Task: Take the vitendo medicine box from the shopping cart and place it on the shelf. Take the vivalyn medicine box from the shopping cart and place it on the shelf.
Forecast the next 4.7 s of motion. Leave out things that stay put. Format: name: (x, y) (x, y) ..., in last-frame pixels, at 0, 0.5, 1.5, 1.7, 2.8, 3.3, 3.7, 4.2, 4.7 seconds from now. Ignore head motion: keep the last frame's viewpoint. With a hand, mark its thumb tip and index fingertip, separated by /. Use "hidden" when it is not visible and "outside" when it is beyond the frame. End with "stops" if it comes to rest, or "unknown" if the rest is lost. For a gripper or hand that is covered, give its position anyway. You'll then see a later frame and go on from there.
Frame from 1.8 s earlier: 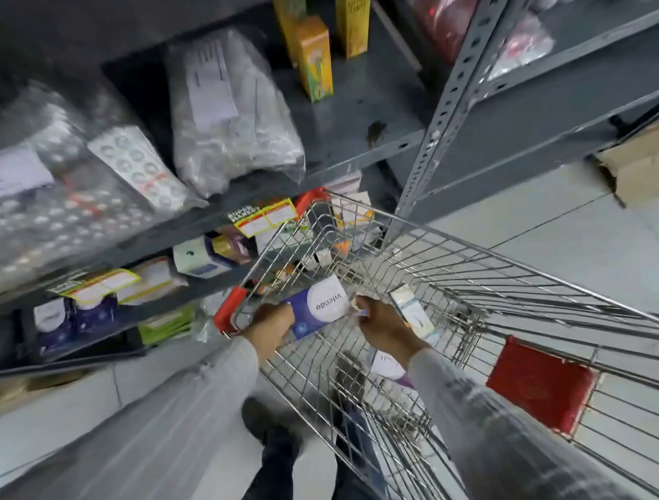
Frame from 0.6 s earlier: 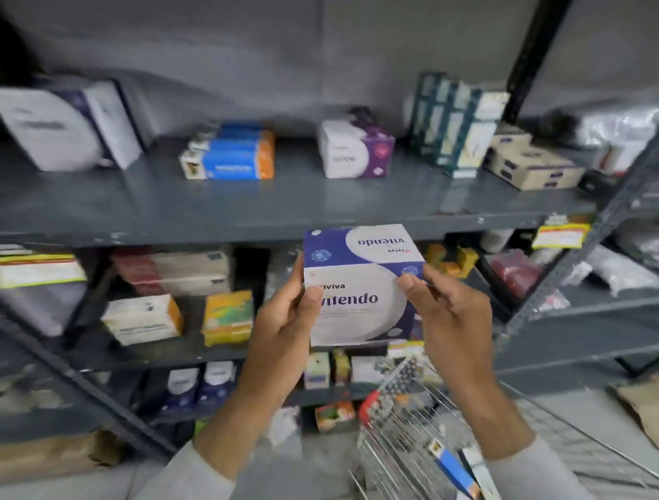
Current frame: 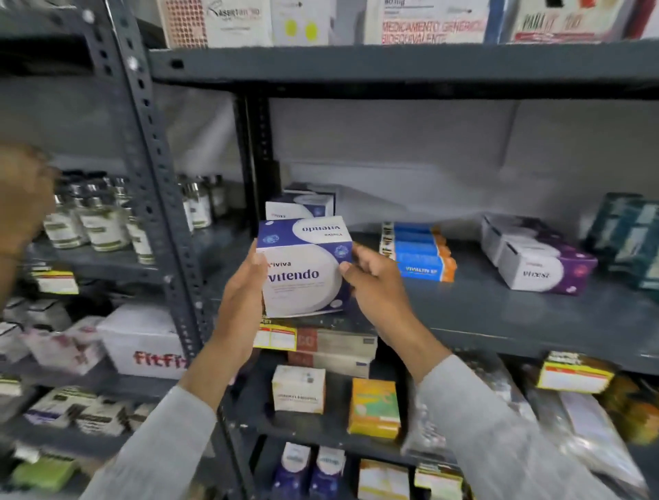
blue and white Vitendo box: (304, 267) (289, 256) hidden hidden hidden (263, 254) stops
blue and orange Vivalyn box: hidden hidden outside outside outside (515, 313) (415, 291) (424, 292) (424, 292)
left hand: (262, 253)/(278, 243) (241, 230)/(271, 226) outside outside outside (413, 316)/(400, 286) (393, 313)/(368, 295) (430, 323)/(415, 289) outside
right hand: (343, 265)/(336, 244) (316, 260)/(320, 234) outside outside outside (563, 335)/(537, 304) (445, 287)/(421, 272) (526, 328)/(509, 308) outside

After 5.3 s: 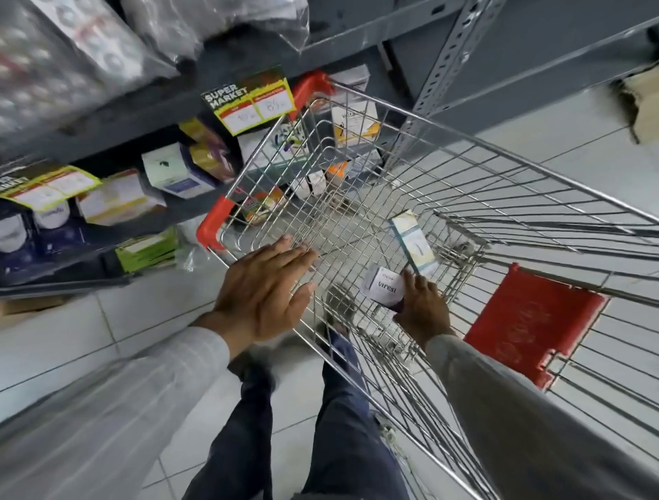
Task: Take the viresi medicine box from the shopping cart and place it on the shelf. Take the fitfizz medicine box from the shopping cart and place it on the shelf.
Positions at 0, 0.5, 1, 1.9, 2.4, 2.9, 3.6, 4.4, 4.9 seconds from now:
purple and white Virest box: (389, 289) (375, 246) hidden hidden hidden hidden hidden hidden hidden
teal and white tall box: (414, 243) (414, 243) (414, 243) (414, 243) (414, 243) (413, 237) (380, 218) hidden hidden
left hand: (308, 284)/(310, 251) (288, 251)/(283, 200) unknown
right hand: (395, 313)/(410, 271) (373, 288)/(403, 219) unknown

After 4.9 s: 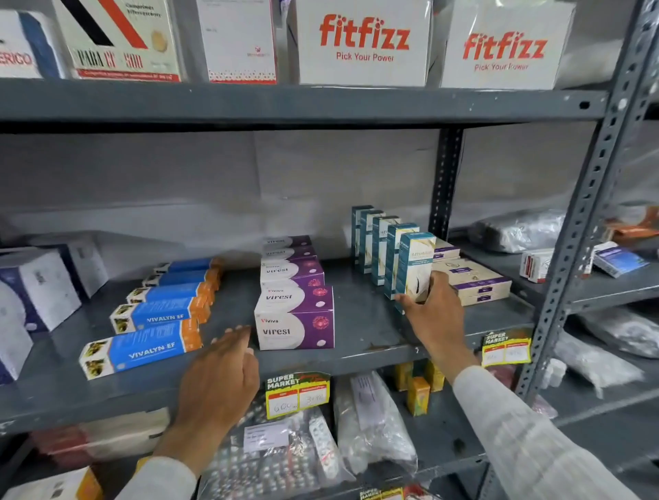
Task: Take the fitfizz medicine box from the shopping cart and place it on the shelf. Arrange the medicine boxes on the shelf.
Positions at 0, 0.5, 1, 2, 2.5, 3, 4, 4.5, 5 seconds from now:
purple and white Virest box: (295, 319) (295, 319) (295, 319) (295, 318) (300, 312) (300, 311) (310, 309) stops
left hand: (247, 351)/(247, 335) (251, 349)/(244, 337) (253, 351)/(243, 337) (244, 353)/(236, 344) (243, 352)/(238, 336) (243, 351)/(237, 338) (52, 394)/(61, 371) (56, 398)/(69, 377) (58, 397)/(70, 374)
right hand: (396, 296)/(423, 280) (401, 316)/(435, 279) (406, 308)/(432, 298) (302, 338)/(321, 284) (310, 326)/(322, 276) (309, 322)/(327, 272) (181, 332)/(178, 305) (163, 348)/(176, 323) (168, 345)/(176, 322)

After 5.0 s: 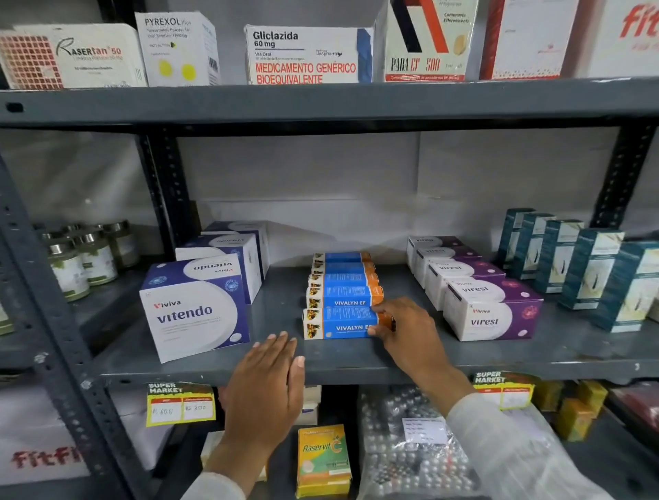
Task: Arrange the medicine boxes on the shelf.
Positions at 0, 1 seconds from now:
blue and orange Vivalyn box: (345, 322) (329, 324)
left hand: (298, 360)/(292, 342) (101, 285)/(167, 286)
right hand: (370, 328)/(374, 308) (194, 298)/(220, 283)

